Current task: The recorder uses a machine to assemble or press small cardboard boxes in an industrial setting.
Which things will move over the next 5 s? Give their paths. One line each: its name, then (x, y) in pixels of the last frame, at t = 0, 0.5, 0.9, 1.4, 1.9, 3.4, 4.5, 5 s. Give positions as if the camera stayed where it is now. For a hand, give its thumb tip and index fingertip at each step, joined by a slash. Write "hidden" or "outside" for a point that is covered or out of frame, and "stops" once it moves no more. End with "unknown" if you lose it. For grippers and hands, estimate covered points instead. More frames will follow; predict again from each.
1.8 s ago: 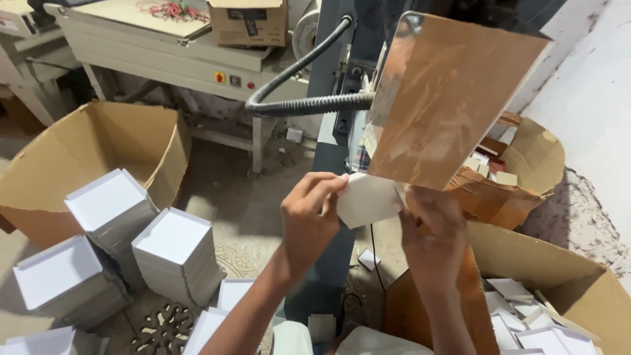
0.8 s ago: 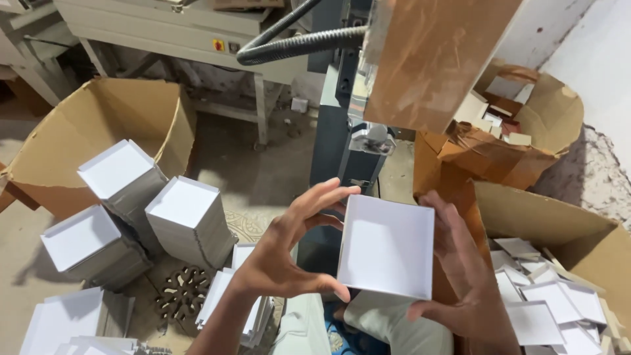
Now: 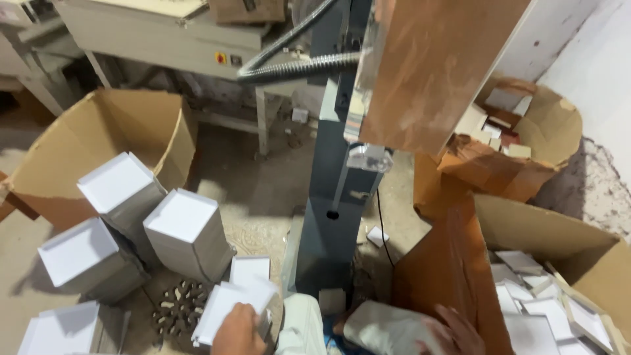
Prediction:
white cardboard box tray: (235, 309) (373, 155) (365, 152) (365, 147) (377, 149) (372, 142) (373, 210) (378, 251)
left hand: (256, 323)/(256, 316) (343, 160)/(344, 136) (334, 157)/(350, 133) (336, 145)/(345, 130) (349, 161)/(363, 148) (345, 142)/(358, 125) (351, 255)/(329, 161) (347, 305)/(335, 202)
right hand: (422, 336)/(432, 318) (392, 178)/(406, 147) (396, 170)/(398, 147) (400, 165)/(405, 143) (394, 175)/(398, 153) (398, 160)/(406, 141) (401, 246)/(404, 225) (399, 295)/(400, 283)

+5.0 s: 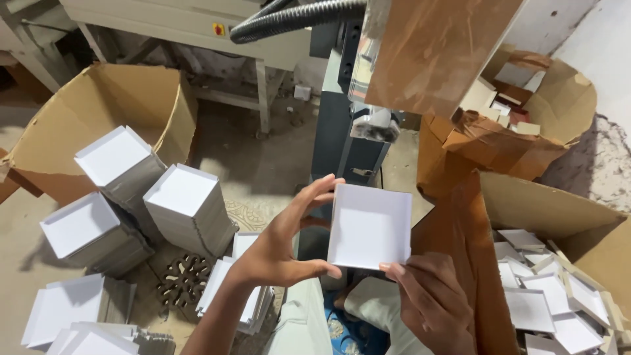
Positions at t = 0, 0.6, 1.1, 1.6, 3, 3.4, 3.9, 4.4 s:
white cardboard box tray: (371, 227) (426, 220) (515, 283) (550, 307) stops
white cardboard box tray: (219, 287) (219, 287) (219, 287) (230, 288) (354, 139) (361, 136) (359, 138) (390, 148)
left hand: (340, 280)/(329, 178) (350, 296)/(343, 192) (291, 270)/(268, 234) (248, 308)/(246, 307) (325, 125)/(330, 105) (325, 123)/(336, 103) (320, 128)/(333, 109) (359, 146)/(370, 135)
right hand: (394, 271)/(393, 259) (412, 312)/(465, 206) unknown

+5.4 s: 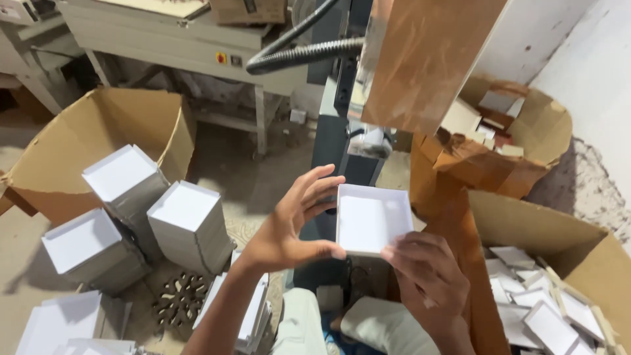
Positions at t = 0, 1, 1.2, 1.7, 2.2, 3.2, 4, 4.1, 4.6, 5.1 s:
white cardboard box tray: (374, 221) (543, 322) (543, 322) (543, 322) hidden hidden hidden hidden hidden hidden
white cardboard box tray: (215, 299) (222, 311) (226, 312) (305, 287) (358, 163) (357, 163) (357, 161) (359, 161) (356, 159) (364, 182)
left hand: (341, 258)/(329, 168) (245, 327)/(239, 330) (245, 325)/(242, 326) (291, 302)/(285, 296) (333, 157)/(337, 138) (321, 159)/(333, 139) (323, 153)/(336, 136) (327, 151)/(341, 134) (326, 145)/(335, 131) (336, 207)/(321, 142)
right hand: (393, 254)/(390, 248) outside/(483, 342) (425, 338)/(434, 321) (376, 304)/(379, 271) (385, 173)/(391, 151) (385, 170)/(387, 153) (384, 163)/(388, 146) (384, 167)/(391, 147) (382, 159)/(383, 144) (383, 206)/(383, 196)

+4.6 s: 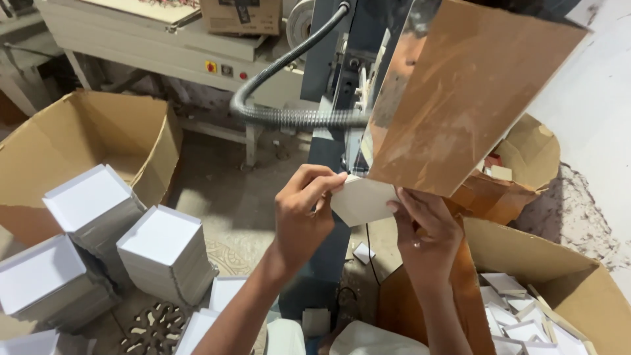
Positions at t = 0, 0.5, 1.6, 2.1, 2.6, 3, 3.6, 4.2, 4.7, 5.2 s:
white cardboard box tray: (364, 200) (373, 231) outside stops
white cardboard box tray: (197, 333) hidden outside (342, 343) (362, 207) (378, 199) (371, 200) (368, 205) (362, 204) (371, 226)
left hand: (330, 188)/(342, 174) (343, 275)/(325, 187) outside (305, 333)/(301, 323) (331, 190)/(342, 175) (356, 206)/(371, 196) (343, 196)/(354, 181) (335, 193)/(346, 179) (325, 192)/(341, 176) (347, 242)/(327, 182)
right hand: (395, 204)/(398, 188) (398, 266)/(399, 258) unknown

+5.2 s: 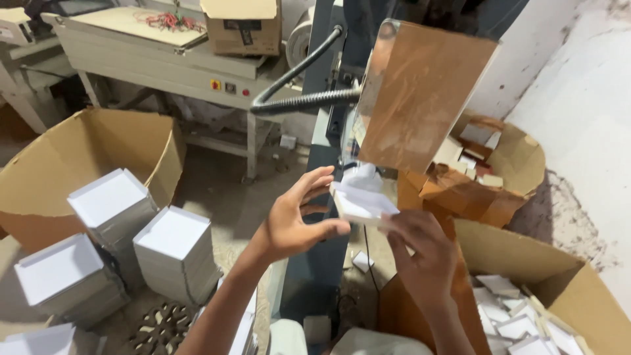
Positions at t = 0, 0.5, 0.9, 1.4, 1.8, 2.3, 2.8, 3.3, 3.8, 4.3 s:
white cardboard box tray: (364, 206) (385, 282) (402, 307) outside stops
white cardboard box tray: (205, 329) (205, 329) (205, 329) (216, 337) (328, 306) (355, 190) (362, 179) (355, 181) (356, 182) (360, 180)
left hand: (342, 216)/(324, 168) (347, 345)/(333, 223) outside/(362, 246) (241, 351)/(233, 352) (294, 311)/(291, 306) (329, 175)/(338, 164) (355, 191)/(359, 176) (324, 175)/(335, 158) (333, 177)/(341, 162) (329, 183)/(339, 168)
right hand: (388, 229)/(388, 216) (395, 330)/(394, 325) outside/(466, 265) outside (357, 317)/(366, 285) (386, 193)/(387, 179) (388, 196)/(390, 175) (383, 186)/(382, 173) (385, 191)/(384, 172) (381, 194)/(391, 172)

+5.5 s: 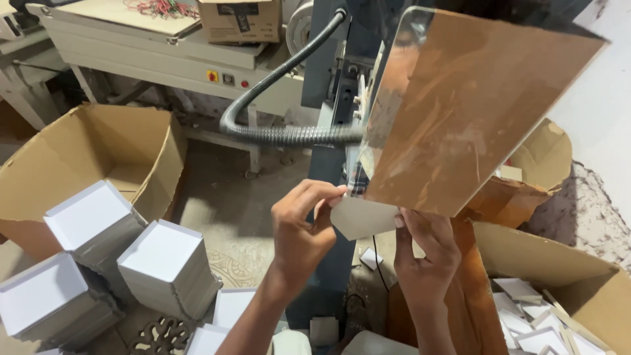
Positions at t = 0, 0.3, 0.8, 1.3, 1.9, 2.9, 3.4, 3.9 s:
white cardboard box tray: (363, 217) (361, 205) (363, 208) (364, 216) (374, 290) outside stops
white cardboard box tray: (207, 340) (207, 340) (207, 340) (207, 340) (207, 340) outside outside (360, 286)
left hand: (333, 206)/(344, 186) (341, 205)/(351, 190) (317, 210)/(339, 188) (347, 236)/(329, 193) outside/(319, 240) outside outside (327, 281)/(329, 271)
right hand: (403, 221)/(402, 206) (402, 217)/(402, 195) (399, 218)/(403, 201) (397, 246)/(400, 228) (456, 345)/(475, 281) outside outside (396, 297)/(397, 272)

